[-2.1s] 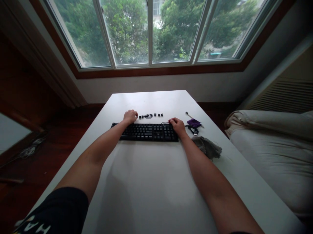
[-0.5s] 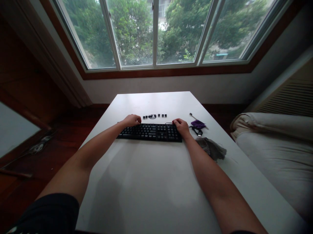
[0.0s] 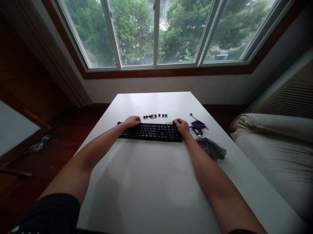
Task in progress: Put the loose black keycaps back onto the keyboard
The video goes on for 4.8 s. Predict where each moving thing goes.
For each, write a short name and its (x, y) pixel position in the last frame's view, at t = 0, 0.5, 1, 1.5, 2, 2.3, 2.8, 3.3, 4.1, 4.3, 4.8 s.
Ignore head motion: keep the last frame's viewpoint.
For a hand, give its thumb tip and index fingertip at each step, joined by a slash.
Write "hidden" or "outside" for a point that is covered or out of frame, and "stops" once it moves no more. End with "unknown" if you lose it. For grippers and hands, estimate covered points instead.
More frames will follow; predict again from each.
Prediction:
left hand: (140, 123)/(140, 123) (140, 124)/(139, 123) (144, 120)/(145, 116) (143, 120)/(144, 119) (142, 124)/(143, 122) (142, 125)/(143, 123) (142, 125)/(143, 123) (141, 124)/(143, 123) (140, 124)/(142, 123) (141, 124)/(143, 123) (144, 123)/(146, 123)

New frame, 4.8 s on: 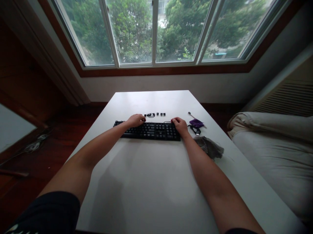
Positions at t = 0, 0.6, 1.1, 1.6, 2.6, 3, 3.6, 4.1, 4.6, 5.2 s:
left hand: (143, 122)/(145, 122) (144, 123)/(147, 120) (143, 128)/(149, 127) (145, 129)/(148, 126) (144, 131)/(148, 126) (144, 129)/(149, 129) (142, 131)/(147, 129) (139, 122)/(140, 121) stops

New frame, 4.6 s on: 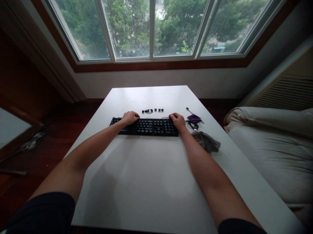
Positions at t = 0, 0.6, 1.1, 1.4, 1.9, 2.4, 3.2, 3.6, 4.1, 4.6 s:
black keycap: (143, 112) (143, 112) (143, 112) (143, 111) (144, 110) (143, 113) (142, 117) stops
left hand: (138, 118)/(139, 118) (139, 118)/(138, 118) (139, 116)/(140, 115) (142, 113)/(143, 110) (145, 112)/(145, 111) (144, 116)/(145, 114) (143, 118)/(143, 118) stops

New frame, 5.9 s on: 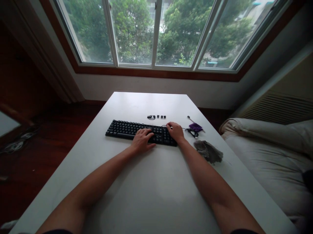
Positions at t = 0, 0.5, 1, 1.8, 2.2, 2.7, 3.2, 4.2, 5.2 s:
black keycap: (149, 117) (149, 117) (148, 116) (145, 120) (144, 121) (145, 123) hidden hidden hidden
black keycap: (151, 116) (151, 116) (151, 116) (151, 116) (151, 116) (151, 116) (151, 116) (149, 119) (149, 123)
left hand: (154, 144)/(155, 135) (153, 140)/(153, 130) (152, 136)/(150, 128) (147, 131)/(148, 130) (145, 131)/(147, 129) stops
right hand: (167, 125)/(166, 127) (152, 117)/(151, 117) (148, 116)/(146, 115) (147, 123)/(143, 120) (146, 123)/(143, 121) (144, 123)/(145, 123) (154, 115)/(154, 114) (149, 120)/(147, 117) (149, 123)/(148, 122)

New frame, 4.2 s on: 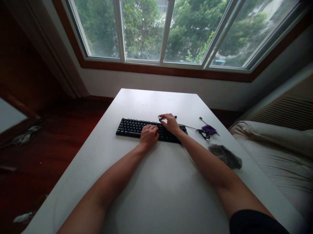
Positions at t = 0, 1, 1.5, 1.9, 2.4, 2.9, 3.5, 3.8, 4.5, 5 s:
black keycap: (164, 116) (164, 116) (164, 116) (164, 116) (164, 116) (164, 116) (163, 121) (162, 122) stops
left hand: (158, 132)/(160, 130) (157, 133)/(159, 131) (157, 133)/(160, 131) (158, 133)/(159, 131) (158, 133)/(159, 131) (158, 133)/(159, 131) (158, 133)/(160, 131) (158, 133)/(160, 131) (163, 137)/(165, 135) (163, 137)/(165, 135)
right hand: (161, 121)/(159, 117) (160, 123)/(159, 122) (159, 124)/(158, 123) (159, 122)/(159, 122) (161, 120)/(161, 121) (165, 117)/(165, 115) (164, 123)/(163, 122) (163, 124)/(161, 122) (163, 124)/(162, 123) (162, 124)/(162, 125)

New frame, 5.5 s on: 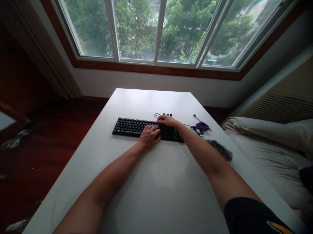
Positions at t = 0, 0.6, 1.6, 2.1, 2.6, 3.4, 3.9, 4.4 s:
black keycap: (164, 114) (164, 114) (163, 120) (163, 122) (162, 123) hidden hidden hidden
right hand: (158, 121)/(158, 122) (164, 115)/(164, 113) (164, 122)/(162, 120) (163, 122)/(162, 121) (163, 123)/(161, 123) (164, 119)/(163, 120) (168, 116)/(168, 114) (166, 120)/(165, 120)

